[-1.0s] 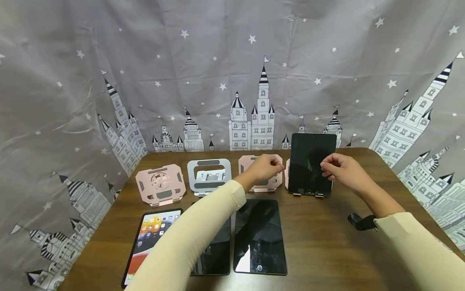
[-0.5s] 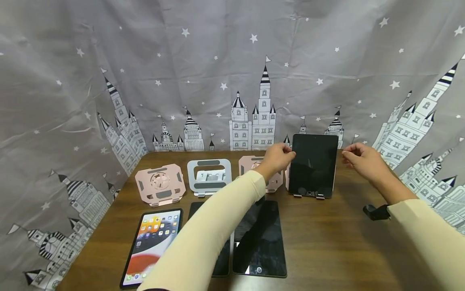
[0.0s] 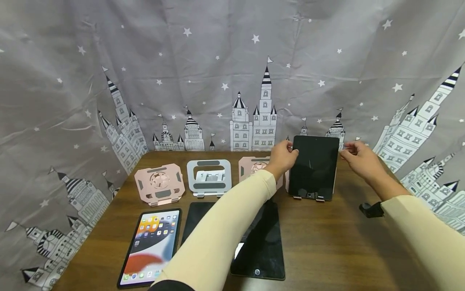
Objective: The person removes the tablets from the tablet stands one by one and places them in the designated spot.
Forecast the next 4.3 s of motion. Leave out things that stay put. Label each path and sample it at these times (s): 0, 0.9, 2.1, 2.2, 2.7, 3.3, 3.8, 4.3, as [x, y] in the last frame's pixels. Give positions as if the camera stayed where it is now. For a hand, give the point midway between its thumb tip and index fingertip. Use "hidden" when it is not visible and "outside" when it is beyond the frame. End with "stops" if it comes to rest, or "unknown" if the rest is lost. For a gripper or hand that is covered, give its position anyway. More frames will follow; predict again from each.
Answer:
black tablet with home button: [314, 167] [314, 167] [313, 176] [313, 180] [313, 200] [311, 225] [313, 241] [314, 242]
left hand: [297, 147] [296, 149] [292, 158] [292, 161] [290, 180] [286, 203] [285, 217] [286, 219]
right hand: [344, 147] [341, 151] [342, 157] [342, 159] [337, 177] [332, 201] [333, 217] [331, 219]

